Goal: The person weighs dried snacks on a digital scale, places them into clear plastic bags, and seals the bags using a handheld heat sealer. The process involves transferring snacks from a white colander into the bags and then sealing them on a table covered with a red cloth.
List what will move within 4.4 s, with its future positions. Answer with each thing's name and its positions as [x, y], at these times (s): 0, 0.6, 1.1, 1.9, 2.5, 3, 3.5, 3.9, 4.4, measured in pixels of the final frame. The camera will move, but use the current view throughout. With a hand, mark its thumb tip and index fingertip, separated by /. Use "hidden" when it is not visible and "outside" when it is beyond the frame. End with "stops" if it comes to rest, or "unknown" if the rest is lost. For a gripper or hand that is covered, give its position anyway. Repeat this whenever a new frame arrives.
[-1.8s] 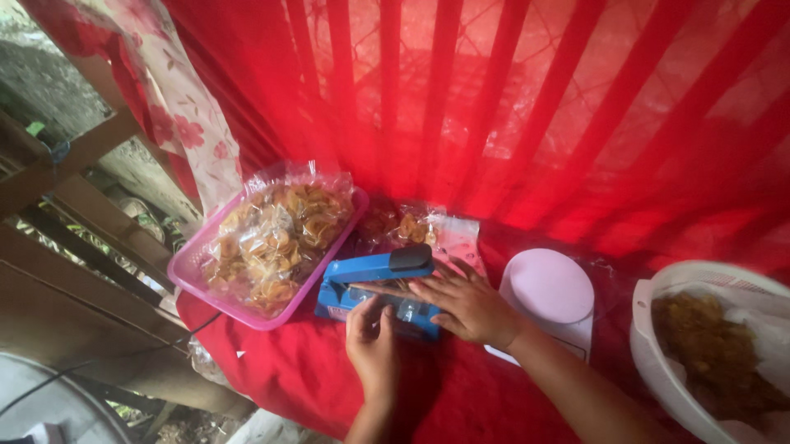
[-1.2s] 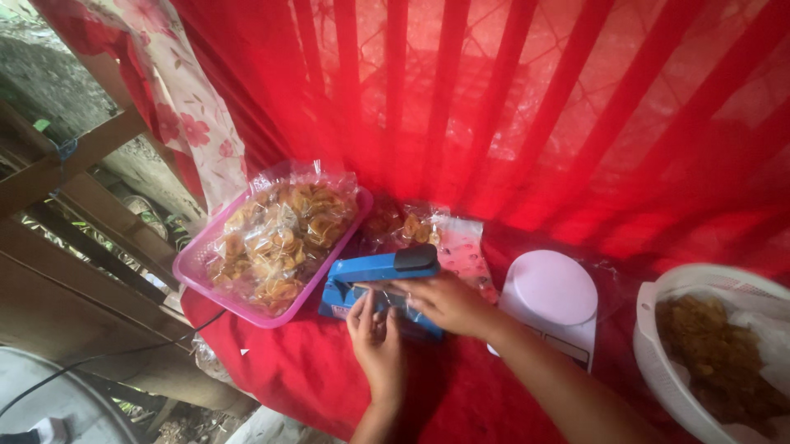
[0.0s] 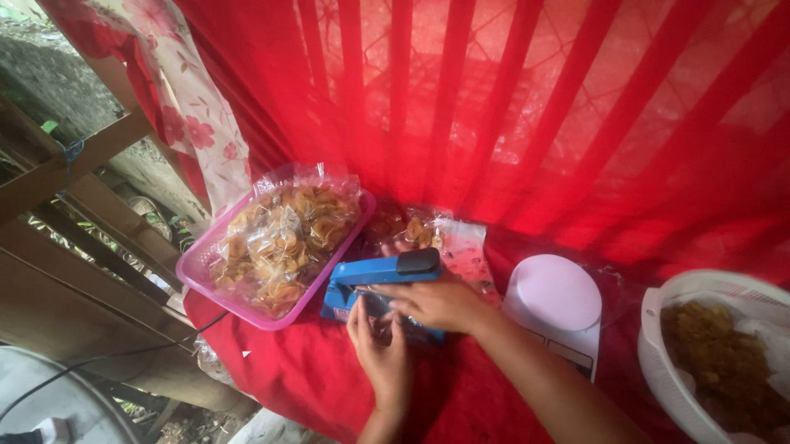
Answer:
left hand: [395, 317]/[362, 296] [399, 313]/[360, 290] [401, 313]/[360, 289] [400, 312]/[358, 289] [399, 314]/[356, 290] [400, 315]/[357, 290] [400, 316]/[357, 290] [387, 313]/[379, 299] [395, 308]/[382, 300]
right hand: [393, 305]/[371, 281] [428, 321]/[408, 297] [428, 312]/[411, 286] [421, 314]/[409, 297] [425, 318]/[413, 292] [417, 283]/[405, 264] [426, 300]/[418, 280] stops

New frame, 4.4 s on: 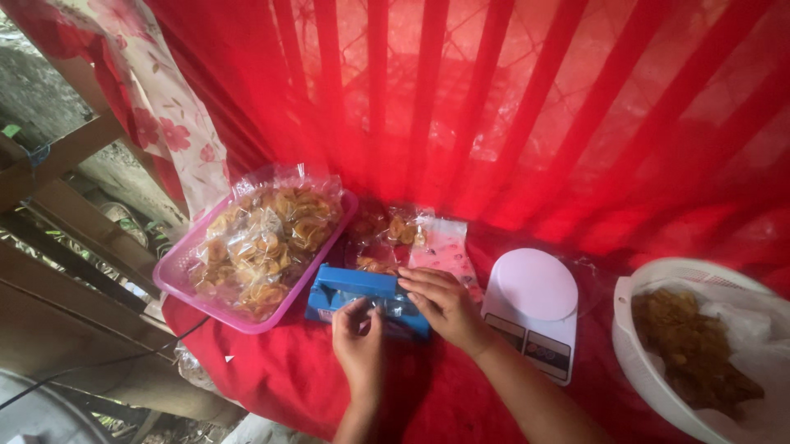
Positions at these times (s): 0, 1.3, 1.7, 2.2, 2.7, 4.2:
left hand: [378, 309]/[365, 301] [367, 303]/[376, 313] [341, 304]/[339, 304] [366, 302]/[375, 310] [367, 302]/[376, 309] [389, 307]/[394, 312]

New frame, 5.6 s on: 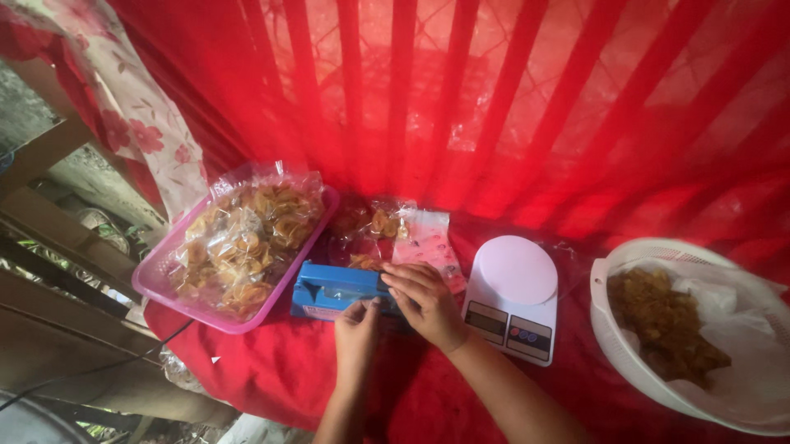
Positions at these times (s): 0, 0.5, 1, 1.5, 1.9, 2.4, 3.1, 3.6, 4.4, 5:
clear bag filled with chips: [364, 264] [364, 261] [465, 279] [526, 267] [524, 269] [465, 234] [384, 217] stops
left hand: [376, 298]/[385, 306] [371, 298]/[385, 299] [456, 272]/[470, 273] [517, 260]/[506, 231] [522, 266]/[529, 251] [447, 222]/[457, 214] [389, 144]/[378, 120] [448, 300]/[443, 286] [488, 202]/[511, 209] [539, 238]/[532, 242]
right hand: [392, 289]/[384, 275] [389, 286]/[380, 269] [475, 292]/[469, 247] [533, 266]/[524, 266] [528, 269]/[517, 262] [536, 272]/[513, 253] [525, 277]/[509, 268] [465, 305]/[460, 272] [573, 238]/[565, 230] [553, 241]/[576, 227]

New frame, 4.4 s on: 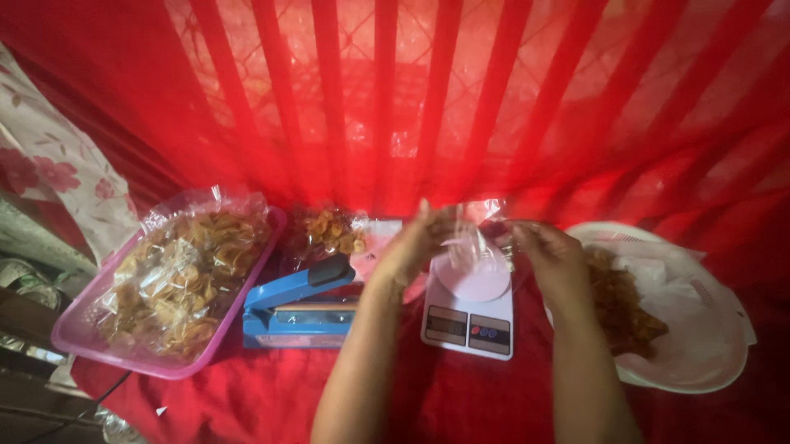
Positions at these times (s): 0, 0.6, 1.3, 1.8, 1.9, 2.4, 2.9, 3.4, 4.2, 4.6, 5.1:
small clear plastic bag: [476, 241] [486, 250] [504, 243] [516, 248] [516, 248] [516, 252] [513, 252] [511, 252] [510, 247] [498, 241] [510, 248]
golden dried chip: hidden hidden hidden hidden hidden hidden [623, 291] [590, 267] hidden hidden hidden
left hand: [433, 208]/[457, 211] [486, 237]/[481, 241] [499, 231]/[506, 232] [502, 255]/[518, 237] [501, 254]/[514, 239] [504, 260]/[519, 245] [502, 266]/[516, 252] [504, 266]/[517, 245] [519, 257]/[515, 243] [501, 254]/[505, 233] [513, 264]/[517, 239]
right hand: [517, 234]/[509, 227] [498, 239]/[518, 223] [520, 239]/[517, 224] [616, 261]/[600, 257] [603, 271]/[589, 267] [631, 284]/[618, 280] [630, 290]/[621, 287] [600, 264]/[589, 257] [542, 244]/[539, 236] [609, 273]/[610, 269] [588, 238]/[586, 236]

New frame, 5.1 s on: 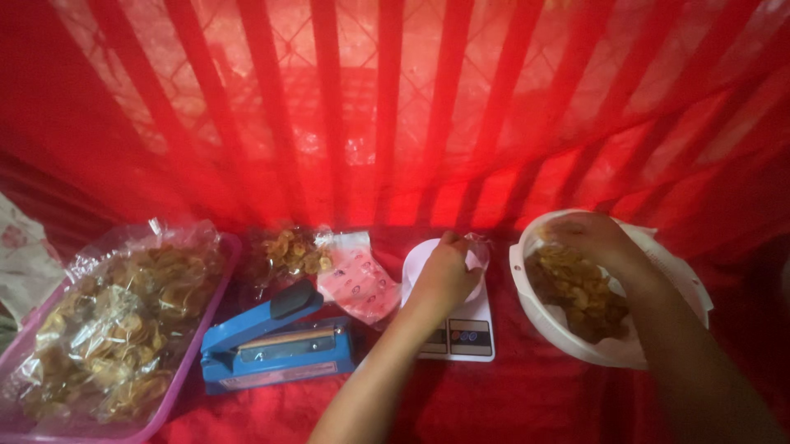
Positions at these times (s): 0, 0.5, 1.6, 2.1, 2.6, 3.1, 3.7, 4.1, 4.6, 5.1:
small clear plastic bag: [473, 254] [470, 253] [473, 254] [475, 256] [474, 255] [472, 256] [457, 246] [464, 249] stops
golden dried chip: hidden hidden hidden hidden [548, 234] [486, 252] hidden hidden hidden hidden
left hand: [478, 269]/[479, 244] [482, 262]/[473, 247] [480, 270]/[478, 242] [473, 268]/[473, 240] [471, 267]/[471, 240] [481, 263]/[477, 240] [458, 253]/[454, 229] [461, 258]/[458, 234] stops
right hand: [546, 235]/[543, 233] [477, 248]/[471, 249] [508, 245]/[510, 236] [550, 230]/[556, 230] [552, 236]/[547, 229] [488, 248]/[479, 249] [562, 253]/[562, 254] [564, 255]/[560, 256] [570, 261]/[564, 263] [553, 263]/[551, 263]

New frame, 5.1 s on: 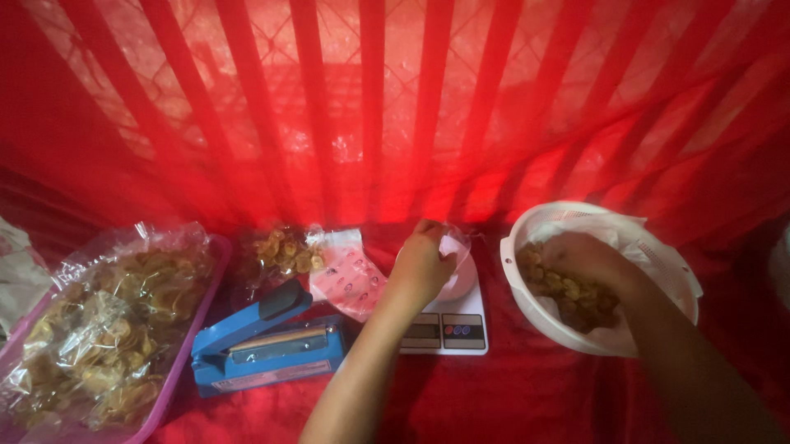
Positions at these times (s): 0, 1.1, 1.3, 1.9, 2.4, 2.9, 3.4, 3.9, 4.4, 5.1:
right hand: [545, 256]/[542, 257] [525, 236]/[523, 236] [539, 258]/[542, 257] [528, 261]/[535, 257] [474, 243]/[462, 238] [550, 255]/[549, 252] [561, 256]/[560, 252] [486, 242]/[480, 234] [547, 278]/[548, 278] [540, 249]/[540, 249]

